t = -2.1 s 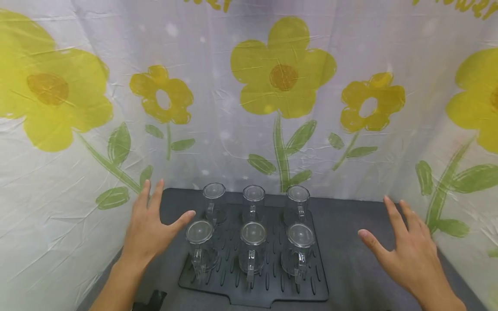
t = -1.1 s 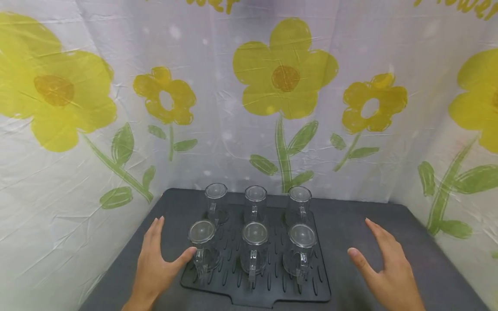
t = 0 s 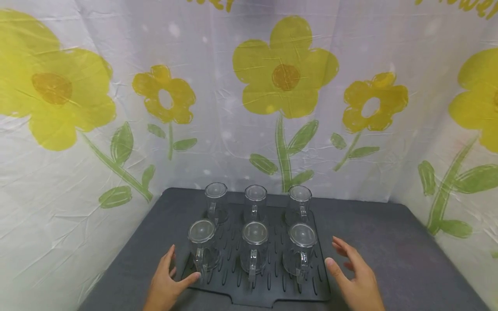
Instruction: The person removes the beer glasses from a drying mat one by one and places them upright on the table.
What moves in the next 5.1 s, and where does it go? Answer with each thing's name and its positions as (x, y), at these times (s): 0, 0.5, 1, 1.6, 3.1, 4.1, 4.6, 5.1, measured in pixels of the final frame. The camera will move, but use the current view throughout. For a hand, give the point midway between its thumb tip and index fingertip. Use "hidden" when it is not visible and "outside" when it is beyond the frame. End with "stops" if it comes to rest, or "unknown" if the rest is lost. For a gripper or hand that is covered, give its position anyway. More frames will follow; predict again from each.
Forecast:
clear beer glass with handle: (300, 249) (300, 249) (300, 249) (300, 249) (304, 248) (313, 235) (324, 232) (325, 232)
left hand: (181, 256) (188, 264) (191, 270) stops
right hand: (325, 245) (316, 250) (306, 256) (296, 265) (298, 269) (311, 261) (314, 257) (311, 261)

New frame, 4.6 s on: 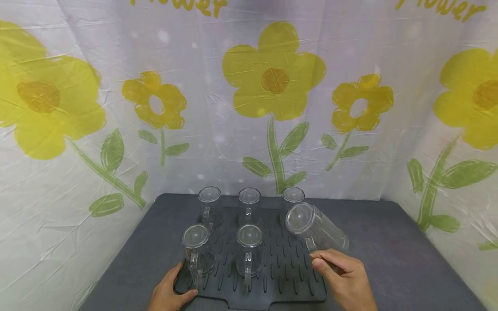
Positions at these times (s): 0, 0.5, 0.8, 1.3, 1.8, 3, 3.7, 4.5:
clear beer glass with handle: (317, 231) (318, 231) (317, 232) (317, 233) (316, 235) (299, 235) (296, 233) (291, 226)
left hand: (187, 276) (186, 276) (181, 268) (166, 248) (200, 232) (266, 227) stops
right hand: (308, 257) (305, 260) (303, 263) (301, 265) (300, 268) (285, 273) (289, 266) (307, 254)

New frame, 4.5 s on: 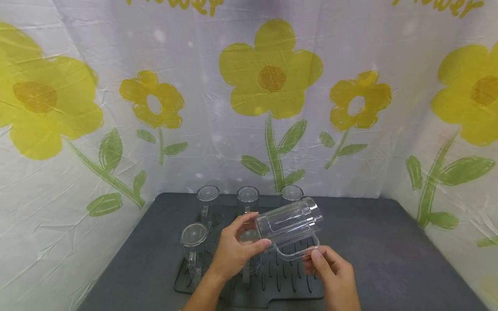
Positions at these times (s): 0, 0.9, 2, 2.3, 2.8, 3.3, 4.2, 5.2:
clear beer glass with handle: (289, 224) (289, 222) (301, 215) (311, 209) (329, 200) (337, 195) (337, 194) (335, 206)
left hand: (260, 226) (267, 234) (271, 229) (258, 226) (213, 224) (178, 231) (176, 258) (185, 274)
right hand: (304, 252) (298, 238) (303, 241) (311, 236) (328, 224) (337, 216) (337, 210) (333, 216)

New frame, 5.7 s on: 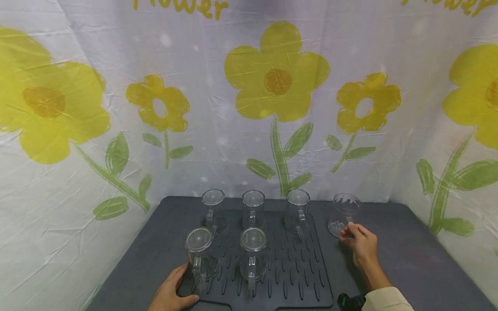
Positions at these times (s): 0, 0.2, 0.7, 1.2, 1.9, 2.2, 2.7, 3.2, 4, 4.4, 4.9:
right hand: (341, 225) (341, 226) (349, 224) (362, 220) (339, 226) (322, 229) (288, 235) (269, 244) (256, 255) (249, 260) (244, 266)

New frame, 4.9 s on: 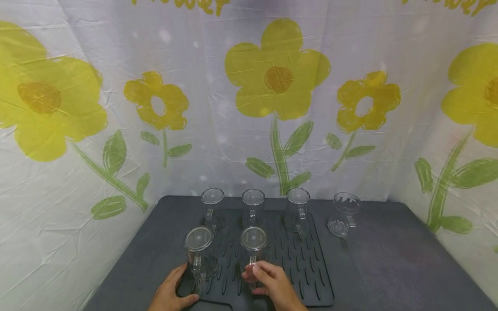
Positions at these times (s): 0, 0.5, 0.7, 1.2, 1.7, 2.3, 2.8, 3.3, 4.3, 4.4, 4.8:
clear beer glass with handle: (253, 252) (254, 252) (255, 251) (262, 243) (278, 233) (286, 228) (293, 224) (298, 224) stops
right hand: (245, 265) (244, 270) (247, 269) (254, 264) (271, 255) (282, 251) (283, 251) (284, 251) (283, 256) stops

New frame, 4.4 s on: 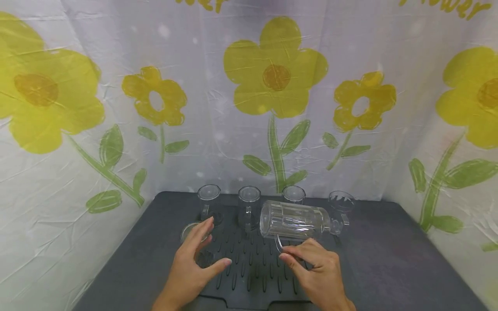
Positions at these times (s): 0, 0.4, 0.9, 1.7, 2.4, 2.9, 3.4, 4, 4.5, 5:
clear beer glass with handle: (294, 221) (293, 223) (287, 225) (278, 223) (281, 217) (286, 218) (289, 220) (287, 224) (295, 220) (320, 207)
left hand: (217, 236) (240, 226) (251, 220) (251, 221) (253, 221) (262, 226) (270, 232) (271, 233) (266, 232) (250, 224)
right hand: (277, 252) (275, 254) (270, 259) (282, 243) (295, 238) (302, 233) (295, 234) (284, 244) (294, 241) (318, 231)

